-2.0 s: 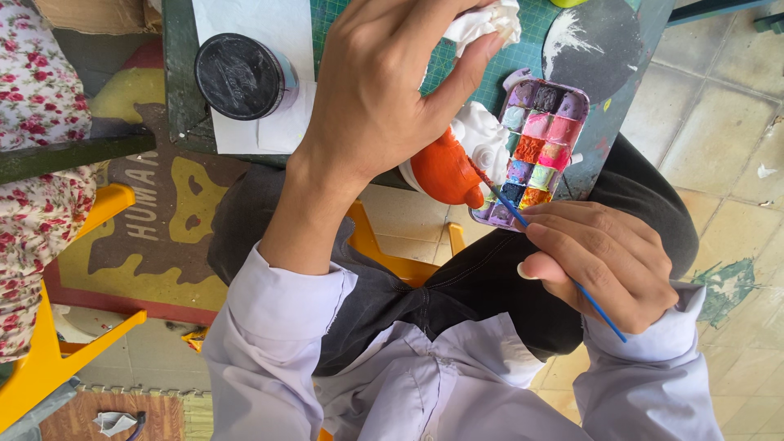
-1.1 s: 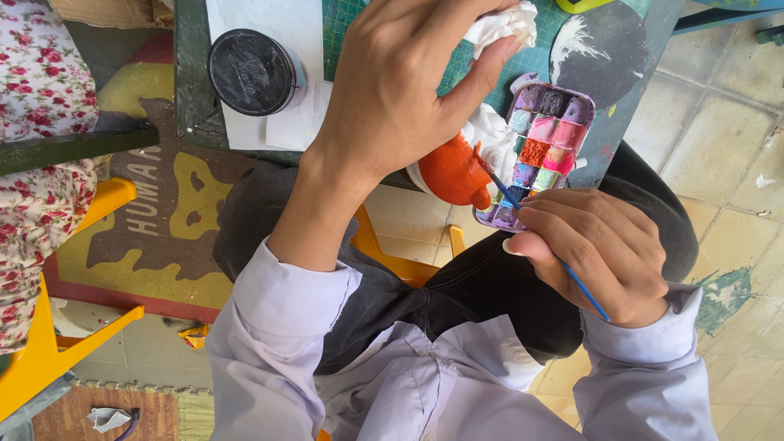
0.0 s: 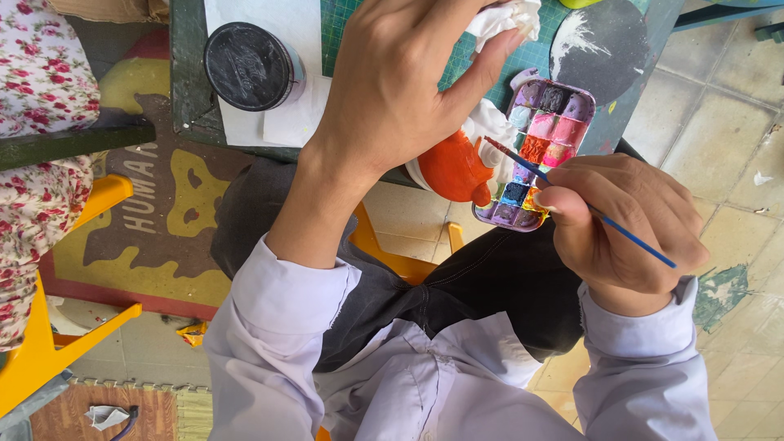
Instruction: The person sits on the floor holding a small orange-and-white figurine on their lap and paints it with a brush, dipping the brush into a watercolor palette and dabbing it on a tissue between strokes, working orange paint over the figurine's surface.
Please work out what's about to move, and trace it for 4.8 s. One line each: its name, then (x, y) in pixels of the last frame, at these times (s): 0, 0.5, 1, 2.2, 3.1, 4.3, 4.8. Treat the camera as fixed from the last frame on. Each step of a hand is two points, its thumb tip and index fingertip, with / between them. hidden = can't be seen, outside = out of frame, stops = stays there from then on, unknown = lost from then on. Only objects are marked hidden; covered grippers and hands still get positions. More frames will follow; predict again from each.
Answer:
blue-handled paintbrush: (579, 202) (558, 208) (558, 216) (584, 197) (578, 203) (606, 196) (600, 185)
right hand: (541, 179)/(567, 173) (511, 190)/(547, 176) (502, 206)/(542, 188) (546, 165)/(572, 168) (532, 173)/(560, 177) (581, 168)/(587, 168) (566, 152)/(584, 156)

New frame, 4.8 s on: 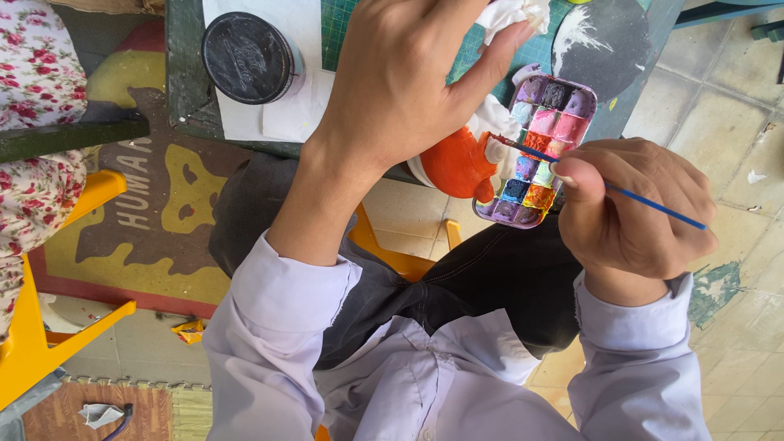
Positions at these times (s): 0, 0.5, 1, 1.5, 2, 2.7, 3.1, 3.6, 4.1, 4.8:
blue-handled paintbrush: (598, 181) (595, 184) (591, 198) (585, 213) (602, 238) (567, 226) (578, 235) (611, 255) (656, 158) (556, 51)
crumpled white tissue: (512, 17) (512, 17) (512, 17) (512, 17) (512, 20) (512, 20) (511, 20) (508, 25) (492, 38) (388, 154)
right hand: (565, 149)/(582, 153) (561, 149)/(576, 156) (550, 161)/(568, 169) (545, 179)/(568, 184) (555, 221)/(582, 198) (517, 226)/(552, 197) (528, 223)/(561, 200) (583, 254)/(595, 218) (675, 185)/(666, 159) (437, 193)/(545, 59)

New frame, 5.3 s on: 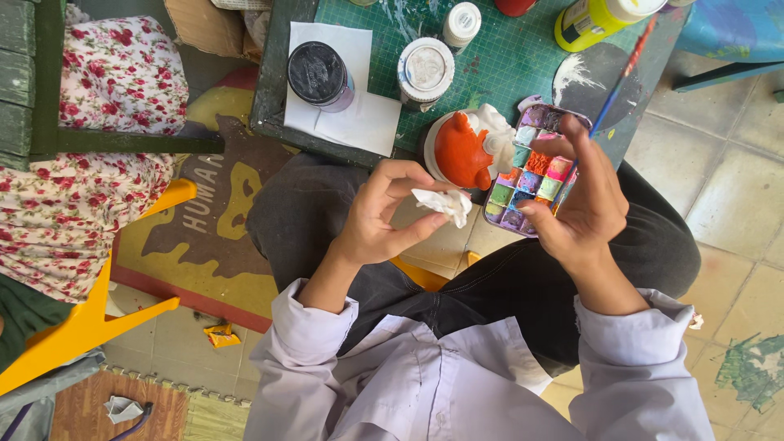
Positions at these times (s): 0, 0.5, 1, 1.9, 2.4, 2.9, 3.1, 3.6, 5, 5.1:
blue-handled paintbrush: (605, 110) (600, 179) (593, 177) (561, 111) (569, 114) (576, 99) (566, 87) (542, 83) (573, 208) (571, 210)
crumpled white tissue: (443, 203) (478, 270) (475, 269) (367, 137) (394, 149) (384, 168) (388, 195) (390, 206) (471, 115) (460, 122)
orange-and-white figurine: (469, 149) (469, 149) (469, 149) (469, 149) (468, 152) (475, 152) (475, 156) (474, 154) (477, 181) (477, 181)
left hand: (441, 220)/(430, 180) (465, 285)/(498, 215) (461, 284)/(496, 205) (371, 151)/(380, 137) (394, 156)/(400, 129) (384, 178)/(393, 154) (390, 205)/(397, 179) (388, 216)/(393, 184) (467, 116)/(482, 104) (455, 122)/(477, 120)
right hand: (511, 202)/(579, 131) (501, 229)/(570, 202) (518, 218)/(574, 196) (526, 164)/(552, 114) (535, 180)/(562, 133) (541, 162)/(566, 118) (539, 149)/(559, 103) (523, 136)/(541, 83) (561, 202)/(562, 202) (559, 204)/(562, 204)

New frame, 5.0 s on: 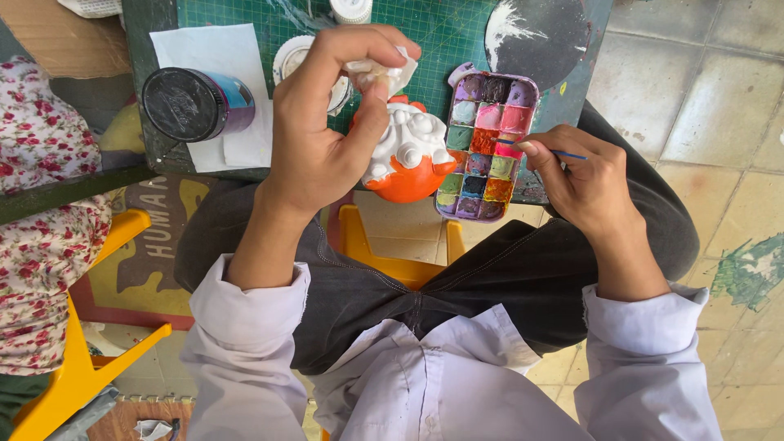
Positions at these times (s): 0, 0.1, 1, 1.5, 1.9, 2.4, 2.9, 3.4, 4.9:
blue-handled paintbrush: (539, 149) (537, 152) (627, 165) (564, 230) (566, 226) (541, 232) (538, 227) (537, 234) (513, 275)
crumpled white tissue: (382, 72) (373, 83) (398, 98) (425, 101) (433, 95) (429, 110) (431, 109) (432, 108) (437, 99)
orange-and-white figurine: (409, 152) (409, 152) (416, 157) (425, 159) (427, 157) stops
left hand: (380, 74)/(389, 57) (369, 84)/(391, 78) (432, 152)/(427, 143) (462, 170)/(443, 155) (464, 149)/(464, 133) (439, 112)/(455, 103) (448, 108)/(459, 97) (445, 108)/(459, 96) (444, 100)/(459, 88)
right hand: (524, 145)/(527, 144) (523, 148)/(527, 147) (647, 162)/(616, 170) (584, 245)/(556, 223) (602, 247)/(572, 220) (560, 254)/(545, 223) (546, 243)/(537, 215) (541, 249)/(533, 225) (484, 296)/(495, 259)

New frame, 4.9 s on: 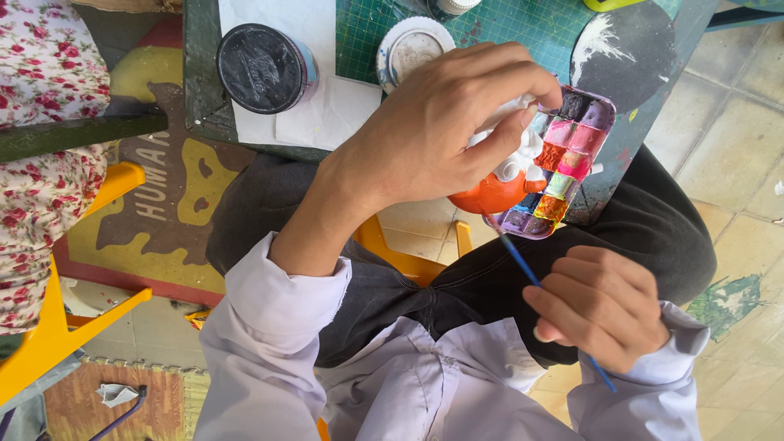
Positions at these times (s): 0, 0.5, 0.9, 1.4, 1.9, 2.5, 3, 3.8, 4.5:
blue-handled paintbrush: (548, 299) (522, 283) (566, 277) (566, 269) (542, 272) (545, 273) (554, 274) (589, 277) (622, 291)
crumpled white tissue: (506, 113) (507, 112) (505, 112) (505, 111) (503, 109) (500, 112) (498, 112) (495, 112) (474, 145)
left hand: (513, 115)/(534, 106) (515, 113)/(536, 104) (514, 114)/(536, 105) (515, 117)/(535, 104) (513, 112)/(531, 103) (511, 112)/(528, 107) (510, 113)/(526, 107) (506, 115)/(524, 105) (515, 151)/(511, 140)
right hand: (515, 315)/(531, 280) (513, 302)/(527, 273) (557, 289)/(562, 265) (567, 282)/(568, 261) (514, 288)/(536, 258) (524, 287)/(541, 261) (543, 288)/(556, 265) (582, 280)/(585, 260) (643, 314)/(609, 276)

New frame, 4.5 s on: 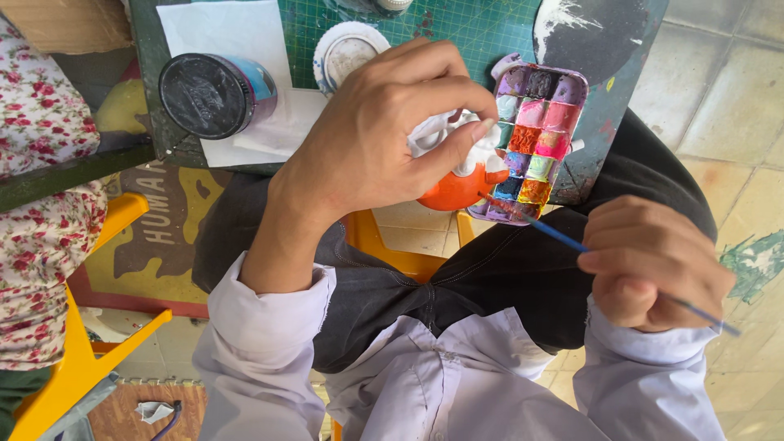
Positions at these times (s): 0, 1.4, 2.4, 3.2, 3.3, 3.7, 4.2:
blue-handled paintbrush: (609, 263) (556, 246) (614, 249) (550, 286) (572, 295) (558, 277) (586, 284)
crumpled white tissue: (439, 130) (473, 68) (416, 144) (420, 147) (420, 147) (417, 147) (412, 146)
orange-and-white figurine: (457, 164) (464, 157) (441, 170) stops
left hand: (481, 130)/(475, 119) (506, 54)/(498, 55) (461, 150)/(458, 141) (474, 142)/(465, 135) (473, 141)/(467, 134) (469, 141)/(464, 133) (465, 141)/(459, 130)
right hand: (631, 286)/(597, 249) (532, 255)/(543, 223) (627, 253)/(597, 232) (539, 306)/(549, 264) (544, 307)/(553, 265) (540, 294)/(551, 258) (555, 291)/(558, 253)

